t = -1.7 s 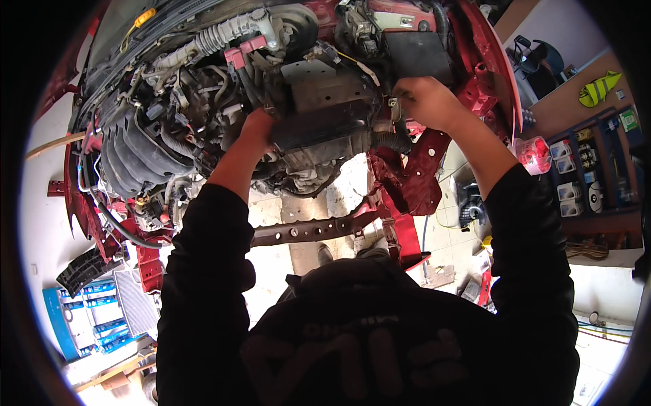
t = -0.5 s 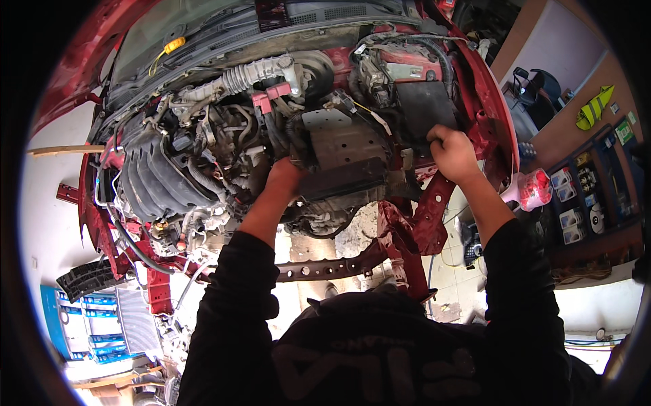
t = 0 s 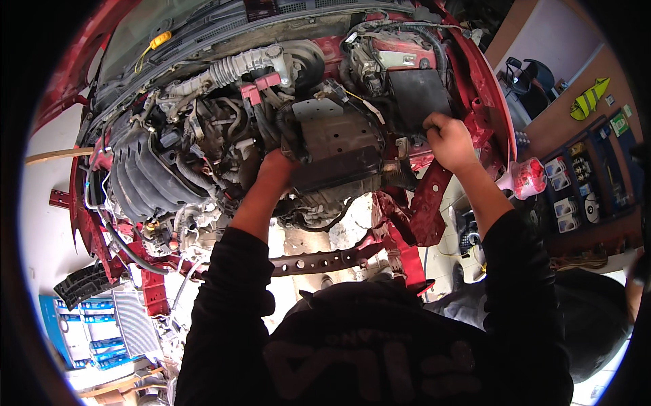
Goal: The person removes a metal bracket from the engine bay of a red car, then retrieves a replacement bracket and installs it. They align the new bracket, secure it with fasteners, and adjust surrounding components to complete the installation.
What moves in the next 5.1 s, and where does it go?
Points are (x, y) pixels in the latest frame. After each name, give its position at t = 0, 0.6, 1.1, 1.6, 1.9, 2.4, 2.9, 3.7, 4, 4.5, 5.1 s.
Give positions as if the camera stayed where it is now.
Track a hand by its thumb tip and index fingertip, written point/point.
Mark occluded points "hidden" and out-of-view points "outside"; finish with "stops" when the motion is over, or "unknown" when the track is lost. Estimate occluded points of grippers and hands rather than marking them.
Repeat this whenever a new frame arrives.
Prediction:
long black relay box with metal mounting arm: (336, 168) (340, 170) (342, 174) (345, 171) (328, 171) (330, 168) (331, 165) (342, 148) (346, 147) (351, 146) (370, 135)
black wiring harness with plug connectors: hidden hidden hidden hidden hidden (296, 208) (302, 213) (299, 226) (297, 227) (300, 216) (306, 214)
left hand: (298, 167)/(290, 161) (299, 163)/(296, 159) (301, 163)/(295, 159) (301, 164)/(296, 159) (304, 165)/(299, 158) (300, 235)/(300, 219) (299, 221)/(288, 211) (300, 235)/(291, 212) (306, 237)/(301, 213) (302, 238)/(292, 217) (307, 232)/(298, 218)
right hand: (434, 130)/(428, 124) (433, 129)/(428, 123) (434, 128)/(429, 125) (428, 123)/(426, 116) (338, 189)/(333, 150) (341, 187)/(341, 151) (343, 180)/(342, 145) (344, 170)/(353, 131) (346, 165)/(356, 127) (352, 165)/(361, 127) (362, 149)/(378, 115)

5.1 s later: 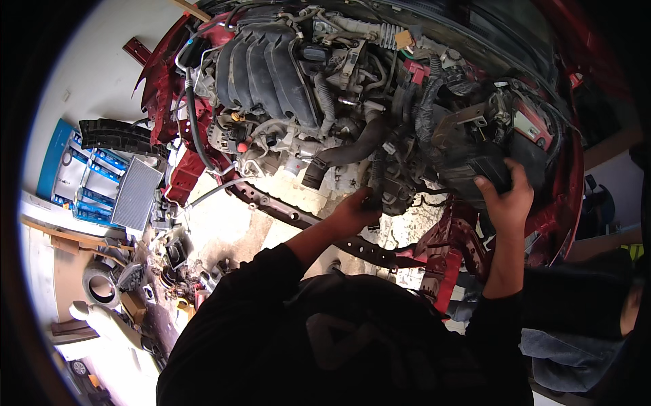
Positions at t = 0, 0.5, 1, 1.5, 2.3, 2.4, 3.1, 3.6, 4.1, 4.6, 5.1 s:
long black relay box with metal mounting arm: (490, 171) (466, 234) (440, 255) (421, 226) (432, 225) (431, 224) (434, 221) (434, 221) (433, 221) (435, 232) (438, 234)
black wiring harness with plug connectors: (387, 198) (364, 198) (371, 200) (362, 182) (349, 162) (349, 159) (350, 170) (346, 176) (347, 180) (353, 174) (371, 173)
left hand: (378, 214)/(376, 197) (365, 210)/(367, 196) (364, 196)/(379, 187) (361, 199)/(361, 183) (339, 132)/(362, 135) (336, 126)/(360, 131) (338, 141)/(358, 140) (352, 164)/(352, 147) (346, 161)/(353, 151) (325, 145)/(365, 150) (339, 157)/(373, 157)
right hand: (479, 177)/(503, 161) (471, 246)/(492, 214) (446, 265)/(454, 231) (426, 239)/(441, 208) (435, 240)/(456, 207) (434, 240)/(456, 207) (434, 237)/(459, 202) (434, 238)/(458, 205) (432, 238)/(460, 208) (440, 226)/(462, 213) (444, 216)/(453, 215)

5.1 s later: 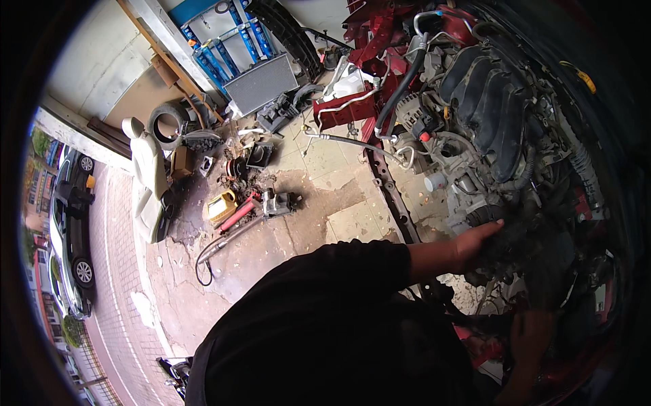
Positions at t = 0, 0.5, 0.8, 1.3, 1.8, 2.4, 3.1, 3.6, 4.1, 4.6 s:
long black relay box with metal mounting arm: (498, 325) (486, 323) (491, 301) (490, 305) (495, 298) stops
silver metal bracket with control unit: hidden hidden hidden hidden hidden hidden hidden hidden (135, 113) (164, 115)
left hand: (501, 218)/(515, 237) (498, 232)/(508, 239) (428, 276)/(426, 269) (289, 341)/(287, 338) (301, 319)/(298, 309) (245, 272)/(246, 269) (208, 287)/(211, 289) (171, 258)/(175, 261) (121, 143)/(119, 138) (130, 122)/(131, 123)
right hand: (518, 317)/(524, 321) (491, 335)/(491, 321) (507, 317)/(511, 308) (509, 303)/(513, 297) (522, 298)/(526, 291) (397, 292)/(407, 281) (227, 194)/(234, 191) (164, 190)/(170, 186) (174, 161)/(179, 161) (184, 139)/(185, 139)

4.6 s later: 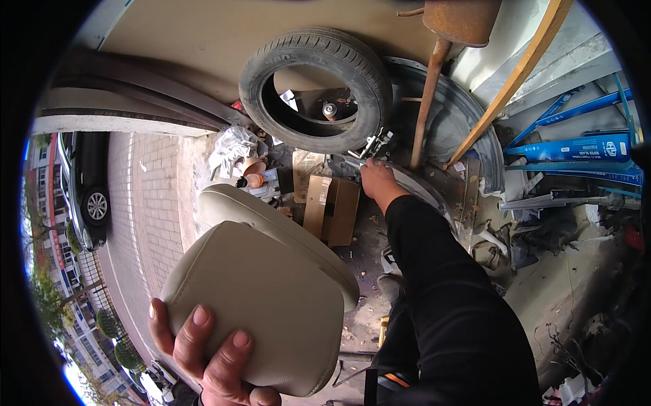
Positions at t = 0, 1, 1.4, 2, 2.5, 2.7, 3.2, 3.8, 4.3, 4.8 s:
silver metal bracket with control unit: (374, 145) (400, 133) (433, 139) hidden outside outside hidden hidden hidden hidden
left hand: (274, 395)/(237, 329) (303, 383)/(271, 323) (323, 342)/(302, 296) outside outside outside outside unknown
right hand: (370, 180)/(367, 173) (386, 156)/(386, 155) (447, 172)/(445, 161) unknown

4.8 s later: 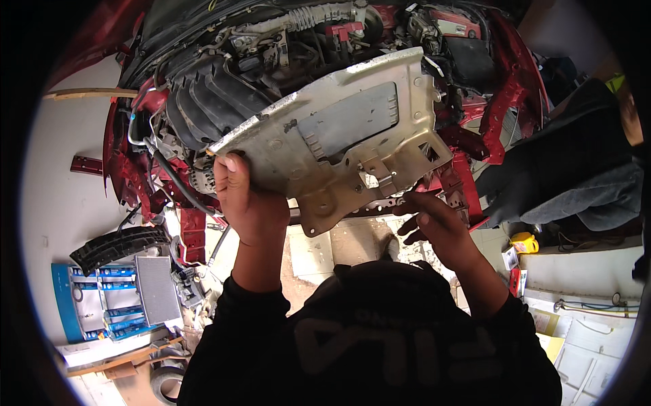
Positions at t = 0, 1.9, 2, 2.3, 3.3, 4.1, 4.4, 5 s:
long black relay box with metal mounting arm: (412, 156) (412, 156) (412, 156) (412, 155) (413, 154) (429, 180) (431, 182) (445, 181)
silver metal bracket with control unit: (336, 137) (346, 109) (348, 108) (399, 56) (422, 63) (414, 83) (423, 92) (413, 112)
left hand: (226, 158)/(236, 130) (299, 101)/(303, 93) (302, 97)/(307, 90) (364, 56)/(368, 58) (414, 173)/(396, 154) (431, 196)/(414, 187) (432, 193)/(415, 182) (453, 197)/(429, 171)
right hand: (419, 216)/(406, 198) (435, 180)/(435, 148) (436, 180)/(437, 147) (446, 109)/(444, 70) (465, 73)/(474, 65) (454, 92)/(459, 78) (464, 95)/(468, 84) (461, 103)/(459, 96)

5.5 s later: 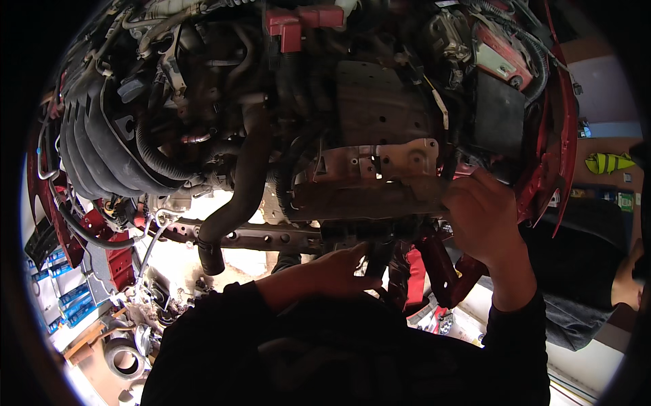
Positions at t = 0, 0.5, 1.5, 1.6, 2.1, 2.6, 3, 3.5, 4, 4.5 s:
long black relay box with metal mounting arm: (381, 262) (375, 258) (393, 278) (393, 276) (391, 281) (391, 279) (392, 273) (398, 289) (405, 281) (394, 265)
silver metal bracket with control unit: (371, 193) (360, 172) (392, 197) (388, 201) (374, 207) (374, 203) (377, 171) (363, 174) (372, 193) (384, 193)
left hand: (377, 282)/(369, 235) (381, 224)/(381, 203) (387, 258)/(384, 248) (386, 259)/(383, 250) (385, 270)/(386, 259) (383, 264)/(388, 254) (387, 253)/(382, 245) (407, 249)/(401, 247) (411, 232)/(405, 227) (381, 246)/(382, 223)
right hand: (446, 206)/(452, 203) (443, 151)/(450, 137) (457, 209)/(470, 201) (459, 214)/(468, 207) (451, 223)/(453, 215) (451, 214)/(456, 204) (446, 161)/(455, 151) (426, 163)/(435, 152) (441, 181)/(450, 177) (452, 195)/(467, 192)

